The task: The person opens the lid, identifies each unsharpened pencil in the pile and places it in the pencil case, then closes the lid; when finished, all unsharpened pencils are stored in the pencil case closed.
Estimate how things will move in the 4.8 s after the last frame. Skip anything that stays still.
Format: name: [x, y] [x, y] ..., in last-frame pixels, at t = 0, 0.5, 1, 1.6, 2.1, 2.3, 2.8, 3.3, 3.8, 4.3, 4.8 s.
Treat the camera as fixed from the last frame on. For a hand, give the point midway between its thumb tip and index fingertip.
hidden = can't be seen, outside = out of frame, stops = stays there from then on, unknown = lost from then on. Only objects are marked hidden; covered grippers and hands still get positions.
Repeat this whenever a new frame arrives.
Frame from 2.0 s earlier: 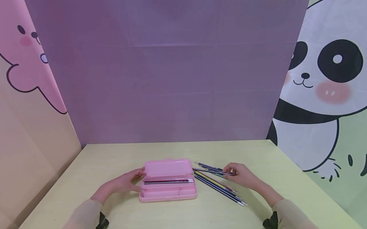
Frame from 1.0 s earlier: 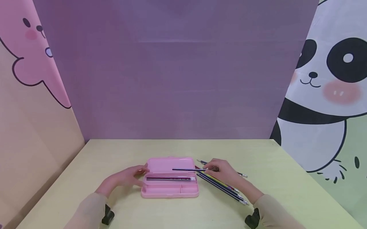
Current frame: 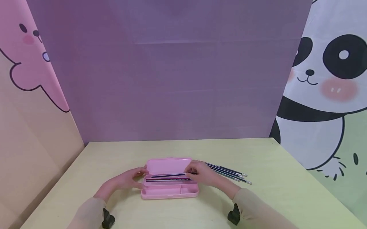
dark blue striped pencil: [173, 175] [170, 180] [169, 183] stops
right hand: [192, 173] [187, 178] [188, 178] [190, 173] [197, 169] [201, 167] [211, 167] [220, 170] [225, 175] [227, 178] [228, 178]

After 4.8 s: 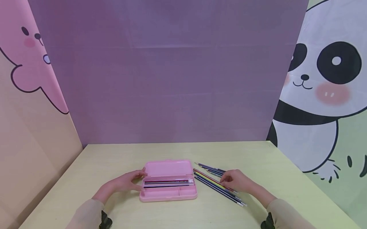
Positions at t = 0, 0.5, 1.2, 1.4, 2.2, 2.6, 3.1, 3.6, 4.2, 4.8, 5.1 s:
red striped pencil: [214, 181] [216, 181] [219, 173] [218, 172] [214, 164] [205, 164] [192, 166] [179, 173] [172, 180] [169, 183] [168, 183]
right hand: [225, 181] [228, 182] [232, 173] [232, 172] [228, 166] [220, 166] [208, 167] [198, 171] [190, 176] [188, 178] [186, 180]

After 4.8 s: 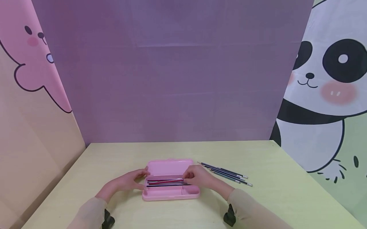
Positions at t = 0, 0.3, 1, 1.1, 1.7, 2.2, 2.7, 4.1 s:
right hand: [191, 177] [189, 179] [191, 179] [191, 179] [192, 176] [202, 170] [211, 171] [225, 179]

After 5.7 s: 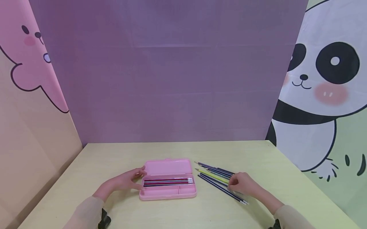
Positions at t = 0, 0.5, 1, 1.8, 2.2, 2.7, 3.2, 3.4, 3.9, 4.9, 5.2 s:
dark blue striped pencil: [222, 184] [222, 179] [222, 173] [215, 168] [208, 165] [194, 165] [182, 166] [178, 168] [171, 173] [168, 179] [167, 179]
right hand: [233, 186] [234, 181] [234, 173] [230, 170] [224, 168] [210, 167] [199, 166] [196, 168] [188, 170] [183, 175] [182, 174]

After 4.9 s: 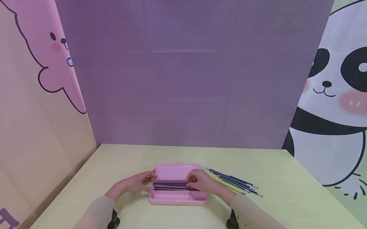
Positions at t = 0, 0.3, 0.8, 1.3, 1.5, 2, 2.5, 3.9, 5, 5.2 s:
right hand: [194, 181] [193, 181] [195, 181] [195, 180] [197, 178] [204, 175] [218, 177] [241, 196] [248, 197] [248, 197]

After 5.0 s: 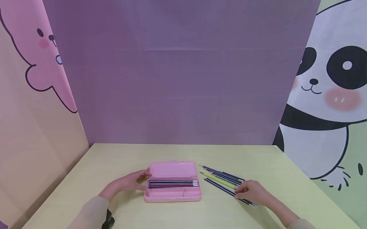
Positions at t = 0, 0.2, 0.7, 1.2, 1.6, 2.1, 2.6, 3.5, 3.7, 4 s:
dark blue striped pencil: [230, 191] [230, 191] [231, 191] [232, 186] [227, 183] [224, 179] [218, 176] [200, 173] [196, 172] [188, 172]
right hand: [240, 192] [240, 192] [239, 192] [240, 188] [239, 183] [236, 178] [232, 177] [216, 173] [212, 173] [205, 172]

